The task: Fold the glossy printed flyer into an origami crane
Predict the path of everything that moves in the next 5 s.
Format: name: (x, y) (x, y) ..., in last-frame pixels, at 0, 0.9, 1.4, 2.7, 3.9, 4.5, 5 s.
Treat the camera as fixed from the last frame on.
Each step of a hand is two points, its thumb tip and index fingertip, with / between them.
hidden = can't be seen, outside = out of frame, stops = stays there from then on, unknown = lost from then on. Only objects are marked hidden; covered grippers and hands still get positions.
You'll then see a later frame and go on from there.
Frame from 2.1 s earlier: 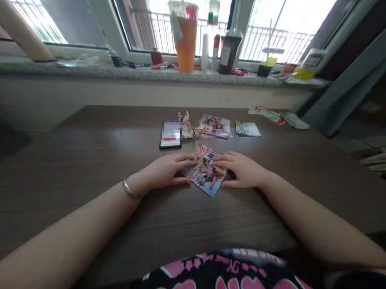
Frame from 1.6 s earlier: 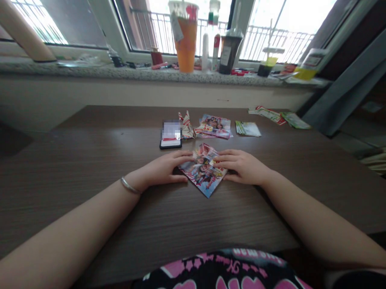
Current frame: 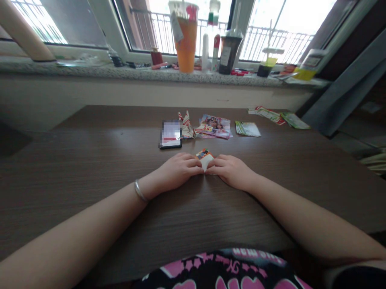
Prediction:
left hand: (198, 172)/(205, 174) (190, 174)/(197, 171) (184, 175)/(189, 170) (183, 167)/(182, 156) (190, 170)/(196, 166) (194, 187)/(206, 173) (199, 192)/(207, 180)
right hand: (213, 173)/(205, 175) (223, 170)/(214, 170) (228, 165)/(221, 167) (227, 162)/(223, 159) (220, 172)/(217, 172) (218, 179)/(213, 178) (217, 177)/(213, 180)

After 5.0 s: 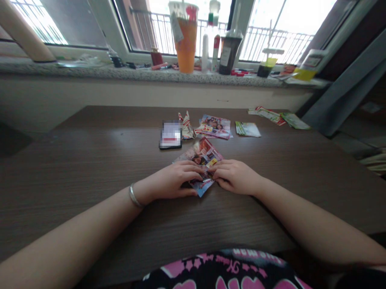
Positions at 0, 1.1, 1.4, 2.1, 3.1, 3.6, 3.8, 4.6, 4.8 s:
left hand: (199, 194)/(208, 182) (200, 171)/(194, 176) (198, 170)/(193, 174) (194, 169)/(191, 171) (198, 173)/(202, 172) (196, 177)/(198, 174) (197, 175)/(200, 170) (197, 175)/(196, 173) (197, 175)/(195, 174)
right hand: (217, 180)/(213, 182) (215, 176)/(209, 172) (217, 174)/(212, 175) (216, 175)/(211, 173) (217, 172)/(211, 171) stops

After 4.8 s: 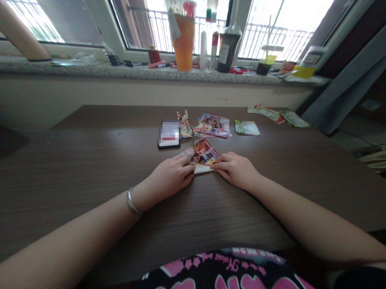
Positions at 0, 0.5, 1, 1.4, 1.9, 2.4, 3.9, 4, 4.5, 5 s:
left hand: (194, 174)/(193, 173) (196, 177)/(200, 169) (198, 179)/(203, 170) (198, 181)/(205, 171) (197, 183)/(202, 176) (197, 181)/(202, 175) (196, 183)/(199, 179) stops
right hand: (215, 170)/(212, 170) (215, 170)/(213, 169) (215, 169)/(215, 170) (215, 169)/(215, 170) (216, 171)/(210, 172) (213, 175)/(204, 173) (231, 168)/(224, 172) (232, 167)/(225, 172) (235, 167)/(230, 172) (223, 169)/(217, 167)

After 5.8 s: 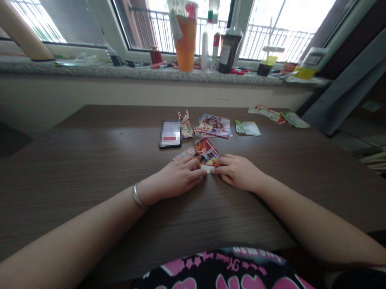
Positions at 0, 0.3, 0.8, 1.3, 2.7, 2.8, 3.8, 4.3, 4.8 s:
glossy printed square flyer: (204, 157) (204, 158) (203, 159) (202, 160) (204, 174) (205, 174) (210, 169) (211, 166) (210, 165)
left hand: (199, 181)/(206, 175) (194, 181)/(202, 176) (186, 177)/(197, 178) (183, 179)/(189, 183) (197, 183)/(200, 170) (198, 185)/(201, 171) (198, 185)/(205, 166) (199, 178)/(204, 165) (198, 185)/(205, 164)
right hand: (218, 174)/(210, 174) (218, 174)/(210, 173) (219, 174)/(211, 174) (220, 174)/(212, 175) (220, 169)/(212, 166) (220, 170)/(212, 166) (219, 178)/(211, 172) (218, 194)/(208, 176) (220, 187)/(208, 179)

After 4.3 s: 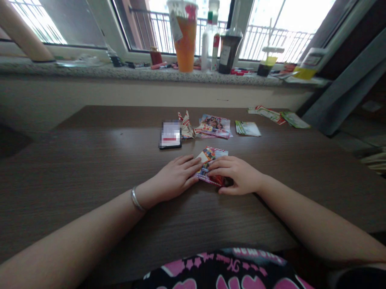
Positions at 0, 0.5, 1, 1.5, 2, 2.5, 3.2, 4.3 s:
glossy printed square flyer: (212, 167) (211, 167) (211, 166) (215, 169) (217, 166) (219, 167) (222, 164) (223, 162)
left hand: (199, 179)/(205, 166) (198, 186)/(205, 165) (199, 190)/(207, 168) (201, 195)/(207, 171) (203, 198)/(212, 172) (203, 198)/(214, 175) (201, 196)/(215, 177) (203, 195)/(216, 177)
right hand: (219, 195)/(208, 177) (220, 188)/(208, 180) (219, 177)/(219, 181) (219, 168)/(227, 174) (223, 165)/(226, 168) (224, 163)/(225, 165) (227, 160)/(228, 162) (218, 170)/(219, 171)

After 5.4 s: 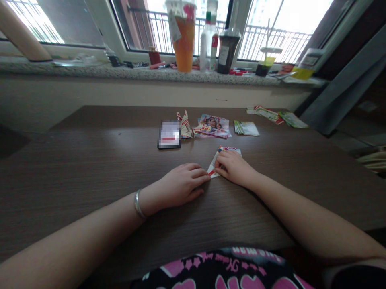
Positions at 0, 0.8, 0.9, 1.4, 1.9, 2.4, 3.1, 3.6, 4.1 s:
left hand: (203, 191)/(213, 179) (202, 189)/(209, 184) (202, 189)/(209, 185) (200, 189)/(207, 188) (200, 188)/(209, 181) (202, 188)/(209, 182) (201, 188)/(208, 185) (200, 188)/(206, 188) (200, 187)/(212, 182)

